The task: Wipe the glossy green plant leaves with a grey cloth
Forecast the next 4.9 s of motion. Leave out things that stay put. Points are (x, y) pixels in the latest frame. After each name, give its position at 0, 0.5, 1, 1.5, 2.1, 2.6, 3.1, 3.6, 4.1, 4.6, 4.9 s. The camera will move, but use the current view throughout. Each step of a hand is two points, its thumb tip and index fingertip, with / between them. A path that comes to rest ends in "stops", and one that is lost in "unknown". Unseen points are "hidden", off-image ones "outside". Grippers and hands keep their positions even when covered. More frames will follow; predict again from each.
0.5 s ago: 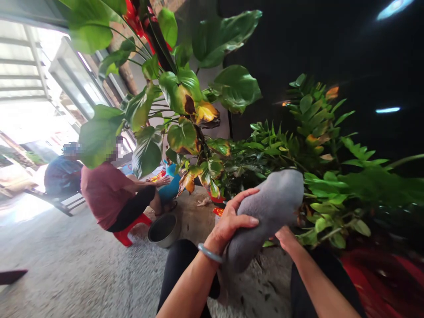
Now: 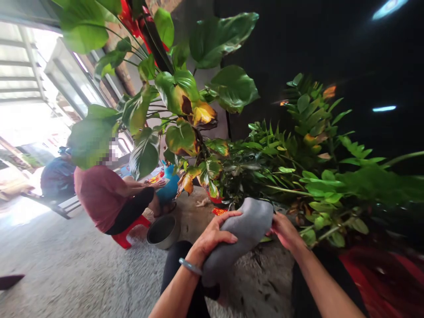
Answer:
grey cloth: (240, 237) (233, 200) (218, 190) (219, 209) (209, 209) (216, 227) (219, 223) (241, 237) (243, 229) (245, 217) (237, 198)
left hand: (234, 243)/(241, 216) (229, 201)/(226, 178) (210, 190)/(207, 168) (217, 207)/(213, 184) (210, 202)/(202, 185) (217, 220)/(215, 202) (219, 214)/(213, 199) (240, 241)/(238, 220) (243, 233)/(244, 212) (246, 225)/(250, 205) (236, 202)/(231, 181)
right hand: (263, 213)/(268, 220) (268, 202)/(269, 208) (266, 206)/(268, 211) (265, 208)/(265, 209) (264, 208)/(264, 210) (265, 209)/(266, 212) (265, 209)/(266, 212) (264, 208)/(265, 212) (264, 207)/(266, 214) (266, 206)/(269, 214) (268, 206)/(273, 214)

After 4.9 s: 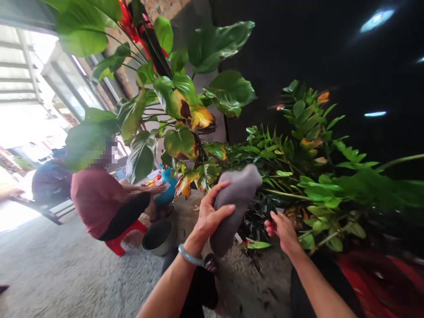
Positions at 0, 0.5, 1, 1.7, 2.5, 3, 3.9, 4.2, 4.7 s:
grey cloth: (236, 202) (227, 242) (231, 248) (200, 200) (213, 205) (199, 196) (239, 236) (241, 239) (216, 207)
left hand: (234, 207)/(229, 186) (222, 242)/(226, 217) (229, 254)/(232, 228) (200, 201)/(191, 182) (216, 209)/(210, 193) (201, 196)/(192, 182) (242, 242)/(241, 220) (242, 250)/(242, 225) (216, 201)/(213, 186)
right hand: (267, 210)/(272, 218) (267, 213)/(272, 220) (264, 214)/(269, 221) (261, 213)/(264, 219) (261, 213)/(264, 219) (261, 213)/(265, 219) (263, 206)/(261, 214) (256, 208)/(260, 219) (255, 211)/(259, 222)

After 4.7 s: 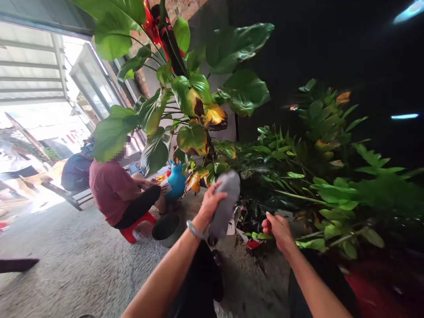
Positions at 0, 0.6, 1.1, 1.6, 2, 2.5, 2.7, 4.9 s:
grey cloth: (225, 203) (232, 219) (226, 210) (243, 195) (264, 192) (237, 212) (240, 188) (215, 182)
left hand: (226, 197)/(223, 183) (235, 214)/(230, 197) (228, 199)/(219, 186) (245, 203)/(237, 179) (261, 208)/(261, 178) (235, 215)/(238, 191) (238, 201)/(237, 177) (215, 183)/(211, 170)
right hand: (264, 210)/(267, 221) (265, 208)/(268, 218) (264, 208)/(266, 216) (265, 210)/(265, 215) (266, 213)/(269, 220) (266, 212)/(267, 217) (263, 210)/(263, 214) (255, 207)/(256, 211)

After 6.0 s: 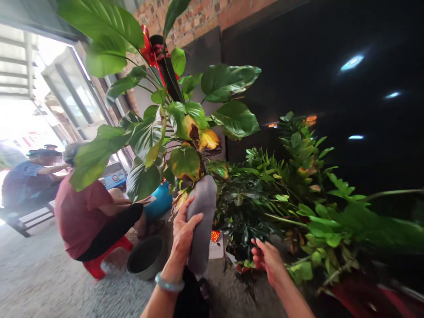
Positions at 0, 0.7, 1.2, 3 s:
grey cloth: (202, 221) (214, 222) (235, 271) (272, 246)
left hand: (203, 215)/(197, 199) (216, 222)/(209, 207) (234, 276)/(226, 242) (195, 217)/(191, 220)
right hand: (250, 236)/(253, 241) (250, 236)/(252, 240) (255, 263)/(244, 261) (265, 236)/(268, 236)

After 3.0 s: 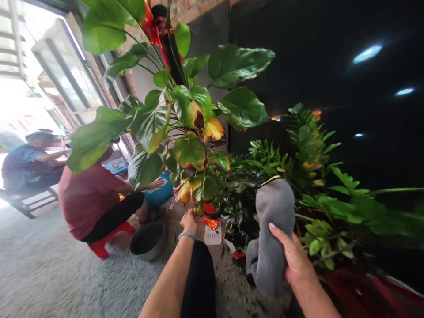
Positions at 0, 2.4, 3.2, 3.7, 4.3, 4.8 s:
grey cloth: (274, 235) (234, 253) (235, 237) (234, 231) (250, 234) (273, 221)
left hand: (196, 206)/(192, 209) (217, 209)/(218, 209) (216, 208)/(217, 209) unknown
right hand: (267, 226)/(269, 226) (230, 241)/(230, 243) (233, 226)/(232, 226) (232, 225)/(232, 225) (248, 226)/(248, 229) (271, 216)/(272, 219)

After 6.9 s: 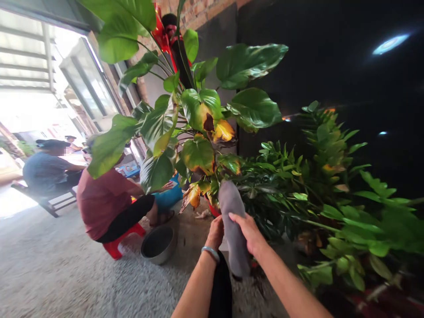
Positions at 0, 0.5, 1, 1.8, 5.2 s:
grey cloth: (234, 227) (239, 238) (249, 251) (271, 271) (237, 231)
right hand: (229, 215)/(231, 215) (236, 221)/(238, 227) (246, 228)/(248, 236) (275, 253)/(273, 261) (233, 215)/(234, 221)

